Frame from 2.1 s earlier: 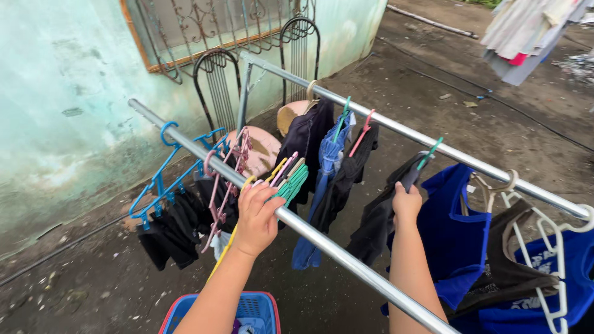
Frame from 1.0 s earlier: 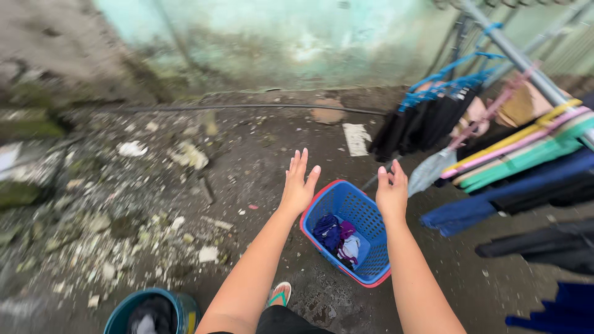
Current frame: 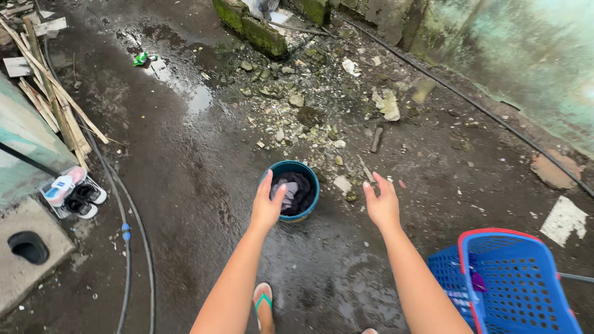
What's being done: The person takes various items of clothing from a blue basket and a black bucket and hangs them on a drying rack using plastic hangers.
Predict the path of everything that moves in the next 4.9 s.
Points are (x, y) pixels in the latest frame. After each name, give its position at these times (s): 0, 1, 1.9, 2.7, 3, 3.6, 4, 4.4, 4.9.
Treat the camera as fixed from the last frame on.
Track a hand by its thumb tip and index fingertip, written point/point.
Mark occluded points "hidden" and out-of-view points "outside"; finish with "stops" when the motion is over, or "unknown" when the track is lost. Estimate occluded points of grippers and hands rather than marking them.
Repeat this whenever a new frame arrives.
teal bucket: (291, 191) (285, 191) (378, 242) (384, 216) stops
dark navy garment: (299, 190) (299, 190) (299, 190) (385, 207) (381, 207) (382, 211) (394, 210) (442, 188) (490, 213)
left hand: (282, 187)/(268, 171) (274, 195)/(270, 184) (358, 231)/(348, 236) (356, 211)/(355, 194) (362, 212)/(376, 198) (370, 202)/(372, 195) (375, 226)/(384, 205) (415, 218)/(419, 201) (498, 183)/(524, 207)
right hand: (367, 186)/(375, 175) (304, 212)/(303, 214) (385, 266)/(380, 271) (393, 214)/(411, 216) (355, 215)/(353, 215) (381, 233)/(388, 241) (404, 211)/(405, 217) (462, 182)/(452, 195) (507, 284)/(480, 278)

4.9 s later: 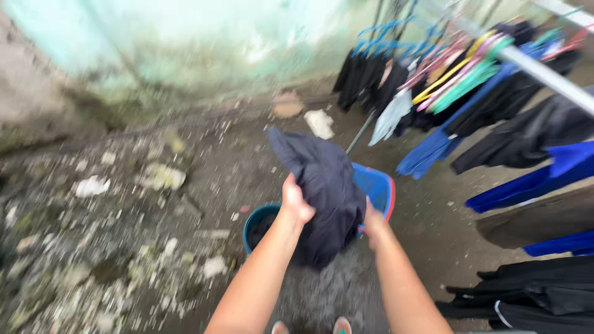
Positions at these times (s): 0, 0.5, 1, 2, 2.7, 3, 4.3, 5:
dark navy garment: (323, 198) (401, 217) (519, 226) (408, 144) (373, 146) (383, 155) (488, 242) (508, 195)
green plastic hanger: hidden hidden hidden (481, 84) (507, 92) (543, 155) (557, 195) (586, 222)
left hand: (303, 168)/(327, 165) (345, 198)/(332, 185) (443, 224)/(439, 214) (416, 138)/(423, 134) (396, 136)/(392, 135) (400, 137)/(399, 139) (460, 233)/(473, 216) (518, 192)/(529, 163)
right hand: (367, 198)/(356, 208) (424, 196)/(425, 183) (521, 179)/(515, 165) (420, 134)/(417, 130) (499, 122)/(505, 125) (549, 172)/(556, 187) (576, 229)/(571, 246) (571, 238)/(576, 264)

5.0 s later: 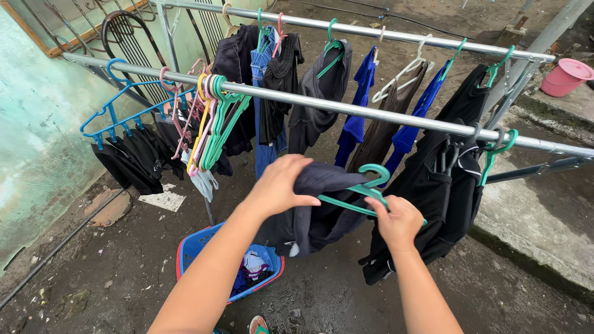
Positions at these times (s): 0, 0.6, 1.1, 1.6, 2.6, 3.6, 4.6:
dark navy garment: (311, 212) (295, 219) (342, 222) (367, 220) (369, 206) (398, 160) (398, 160)
green plastic hanger: (364, 193) (325, 183) (351, 181) (388, 145) (419, 149) hidden hidden
black garment with white piping: (461, 199) (461, 199) (461, 199) (461, 199) (481, 203) hidden hidden
left hand: (315, 200)/(303, 170) (288, 185)/(279, 176) (323, 178)/(314, 167) (407, 164)/(387, 161) (409, 165)/(392, 147) (149, 325)/(133, 315) outside
right hand: (370, 197)/(386, 211) (370, 202)/(369, 195) (366, 201)/(381, 199) (390, 179)/(393, 183) (477, 191)/(470, 174) (188, 282)/(181, 279) outside/(219, 327)

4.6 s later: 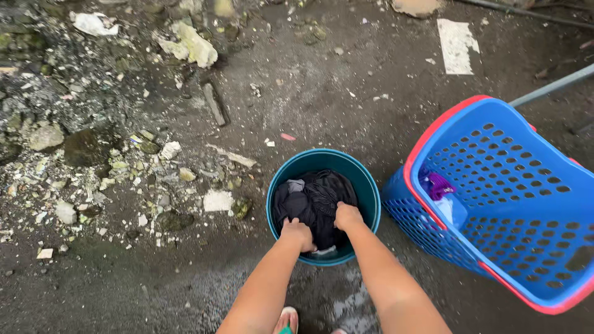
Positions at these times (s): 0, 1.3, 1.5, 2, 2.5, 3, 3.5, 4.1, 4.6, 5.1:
left hand: (316, 247)/(313, 230) (395, 114)/(375, 53) unknown

